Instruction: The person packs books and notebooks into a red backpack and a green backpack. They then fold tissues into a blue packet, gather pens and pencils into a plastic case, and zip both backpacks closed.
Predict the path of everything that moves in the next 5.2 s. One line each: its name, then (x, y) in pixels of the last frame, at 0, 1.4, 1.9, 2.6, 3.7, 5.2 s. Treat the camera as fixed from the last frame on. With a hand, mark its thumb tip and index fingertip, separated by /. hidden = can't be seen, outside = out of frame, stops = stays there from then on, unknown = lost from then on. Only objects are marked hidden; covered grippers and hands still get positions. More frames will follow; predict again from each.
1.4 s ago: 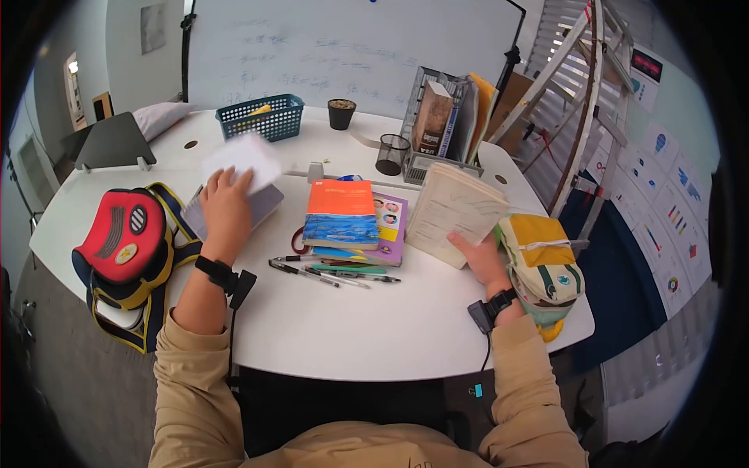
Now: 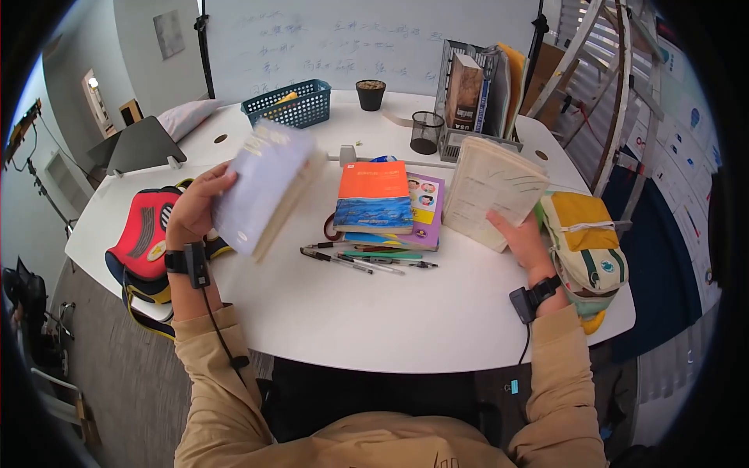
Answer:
orange and blue book: (373, 197) (382, 190) (408, 197) (414, 187) stops
purple and blue picture books: (419, 211) (419, 211) (427, 198) (362, 161) (350, 166) (387, 167)
stack of cream notebooks: (491, 194) (490, 194) (492, 194) (509, 183) (501, 215) (401, 190)
left hand: (232, 172)/(245, 164) (363, 208)/(345, 198) (349, 181)/(368, 186) (320, 178)/(307, 159) (331, 177)/(344, 168) (381, 222)/(351, 168)
right hand: (490, 214)/(496, 196) (490, 214)/(492, 198) (491, 213)/(493, 197) (509, 200)/(514, 187) (517, 229)/(498, 212) (398, 223)/(406, 178)

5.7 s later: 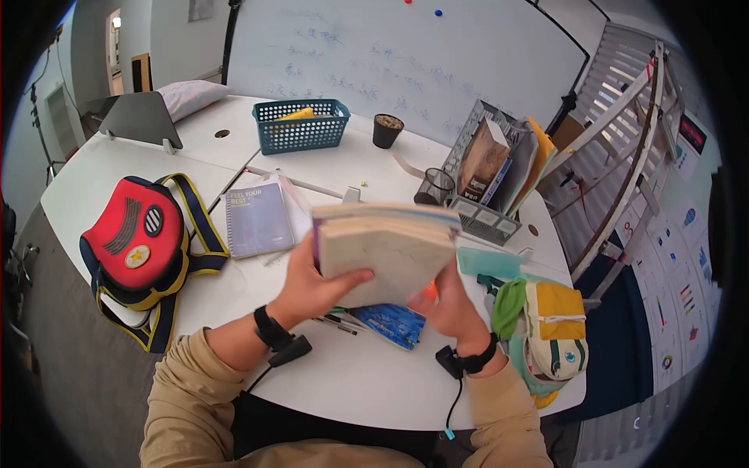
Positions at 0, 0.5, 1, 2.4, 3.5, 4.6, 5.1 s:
orange and blue book: (398, 318) (396, 293) (394, 291) (440, 221) (401, 277) (395, 342) (408, 365)
purple and blue picture books: (386, 211) (323, 158) (346, 174) (438, 260) hidden (418, 286) (427, 304)
stack of cream notebooks: (384, 257) (275, 191) (300, 202) (361, 267) (336, 271) (408, 315) (419, 332)
left hand: (368, 274)/(349, 228) (252, 187)/(288, 177) (279, 198)/(303, 188) (358, 290)/(358, 239) (361, 258)/(366, 251) (375, 349)/(389, 297) (386, 370)/(394, 307)
right hand: (409, 286)/(419, 246) (414, 294)/(448, 280) (414, 288)/(421, 275) (455, 256)/(443, 231) (441, 247)/(429, 252) (414, 350)/(430, 301) (417, 372)/(433, 317)

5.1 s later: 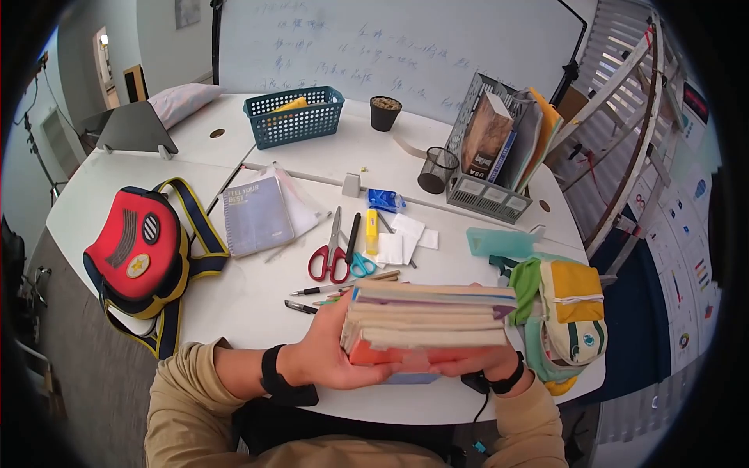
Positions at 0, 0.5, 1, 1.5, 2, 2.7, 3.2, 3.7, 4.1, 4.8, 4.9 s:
orange and blue book: (415, 359) (406, 318) (409, 303) (408, 304) (400, 305) (400, 299) (402, 301) (465, 281) (541, 236) (483, 263) (485, 271)
purple and blue picture books: (433, 294) (427, 260) (419, 245) (421, 242) (422, 237) (422, 236) (425, 236) (400, 219) (423, 221) (433, 235) (431, 237)
stack of cream notebooks: (426, 324) (414, 285) (408, 270) (410, 266) (408, 261) (406, 256) (409, 256) (382, 277) (403, 280) stops
left hand: (392, 367)/(396, 299) (381, 324)/(384, 260) (383, 309)/(371, 246) (390, 310)/(372, 247) (388, 311)/(373, 244) (386, 304)/(376, 251) (371, 304)/(368, 246) (368, 271)/(369, 235) (370, 268)/(368, 242) (391, 289)/(373, 240) (391, 290)/(374, 245)
right hand: (427, 366)/(441, 306) (417, 331)/(433, 281) (404, 321)/(425, 266) (453, 309)/(453, 254) (438, 301)/(454, 253) (430, 316)/(461, 289) (424, 311)/(446, 290) (493, 285)/(499, 261) (566, 251)/(564, 237) (482, 273)/(482, 250) (462, 310)/(479, 249)

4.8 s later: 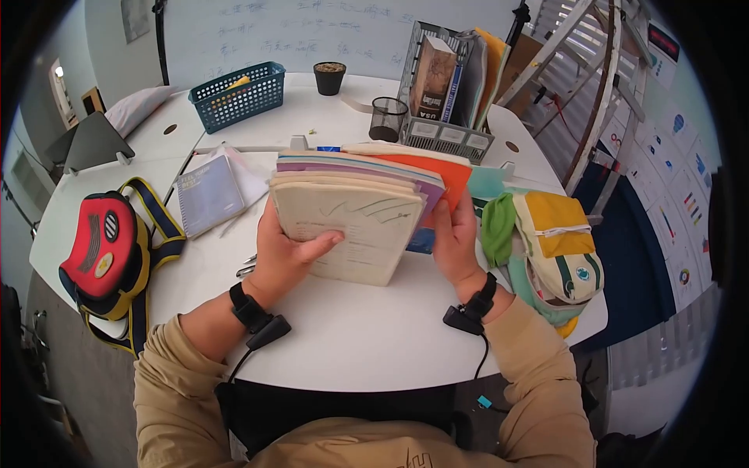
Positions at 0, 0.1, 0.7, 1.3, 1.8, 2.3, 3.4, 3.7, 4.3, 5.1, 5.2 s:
lavender spiral notebook: (211, 195) (211, 195) (211, 195) (209, 188) (158, 193) (219, 239) (346, 238) (352, 240) (356, 236) (310, 217) (304, 216)
orange and blue book: (439, 193) (440, 199) (447, 201) (450, 199) (449, 197) (444, 203) (447, 199) (449, 198) (489, 166) (393, 235) (387, 235)
purple and blue picture books: (374, 170) (373, 173) (373, 175) (372, 173) (369, 167) (367, 170) (375, 169) (376, 168) (370, 159) (350, 152) (348, 151)
stack of cream notebooks: (346, 229) (346, 229) (353, 232) (354, 232) (347, 228) (341, 228) (356, 181) (361, 182) (361, 180) (340, 170) (338, 168)
left hand: (337, 235)/(311, 187) (339, 237)/(313, 191) (227, 170)/(237, 158) (191, 190)/(179, 190) (152, 171)/(170, 151) (217, 218)/(247, 188) (332, 243)/(294, 185) (337, 243)/(299, 189) (337, 244)/(298, 193) (334, 237)/(301, 193) (317, 229)/(300, 192)
right hand: (438, 203)/(436, 180) (420, 246)/(431, 178) (386, 251)/(422, 186) (386, 252)/(421, 185) (387, 248)/(420, 182) (388, 248)/(423, 181) (388, 254)/(421, 183) (393, 250)/(418, 182) (533, 173)/(520, 156) (419, 222)/(425, 210) (411, 227)/(422, 220)

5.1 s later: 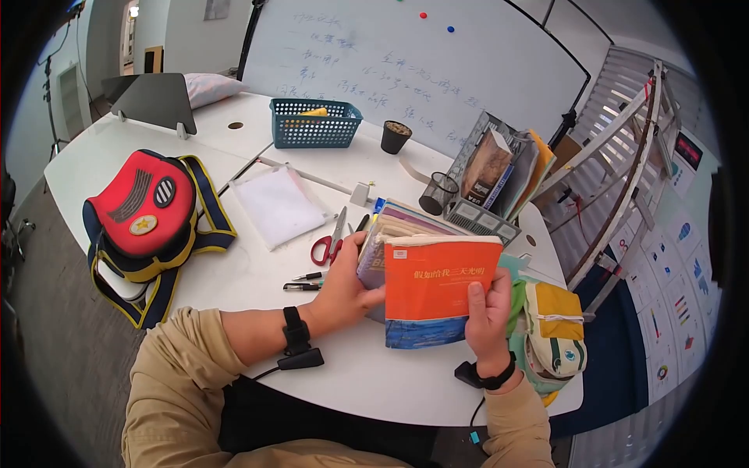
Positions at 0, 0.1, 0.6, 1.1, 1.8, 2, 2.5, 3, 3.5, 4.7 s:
orange and blue book: (439, 292) (432, 292) (408, 287) (413, 296) (417, 290) (417, 281) (284, 184) (291, 209) stops
purple and blue picture books: (427, 219) (427, 218) (429, 216) (433, 230) (483, 251) (490, 251) (485, 246) (609, 265) (600, 384) (550, 422)
stack of cream notebooks: (410, 229) (410, 228) (424, 233) (423, 248) (427, 242) (430, 223) (313, 214) (302, 242) stops
left hand: (396, 282)/(373, 237) (388, 272)/(374, 236) (392, 286)/(372, 232) (399, 298)/(380, 241) (395, 296)/(384, 255) (390, 274)/(381, 242) (262, 166)/(272, 169) (273, 189)/(241, 168) (536, 361)/(567, 333) (559, 338)/(576, 332)
right hand: (471, 287)/(474, 279) (462, 289)/(468, 286) (436, 297)/(444, 299) (456, 281)/(456, 253) (516, 268)/(513, 253) (523, 262)/(519, 252) (517, 255)/(507, 242) (623, 287)/(612, 271) (618, 392)/(612, 382) (579, 411)/(569, 406)

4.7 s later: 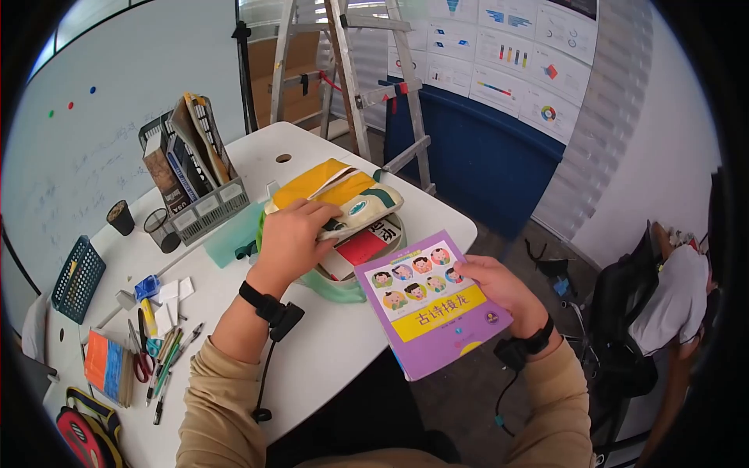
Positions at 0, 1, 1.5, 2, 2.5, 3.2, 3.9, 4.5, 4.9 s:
purple and blue picture books: (433, 304) (381, 230) (345, 238) (345, 238) (331, 246) (337, 246) (338, 244) (343, 248) (309, 274)
green and yellow backpack: (335, 222) (320, 220) (320, 220) (317, 222) (319, 228) (317, 226) (316, 228) (318, 225) (309, 229)
left hand: (330, 240)/(340, 217) (304, 214)/(313, 192) (305, 217)/(315, 196) (306, 219)/(315, 199) (309, 219)/(318, 201) (312, 222)/(319, 206) (311, 224)/(320, 210) (316, 235)/(325, 220) (318, 254)/(319, 228)
right hand: (456, 265)/(440, 268) (397, 201)/(384, 212) (374, 232)/(363, 221) (361, 258)/(376, 227) (337, 281)/(340, 275) (314, 291)/(338, 279) (327, 288)/(316, 280) (325, 283)/(337, 277) (317, 284)/(326, 280)

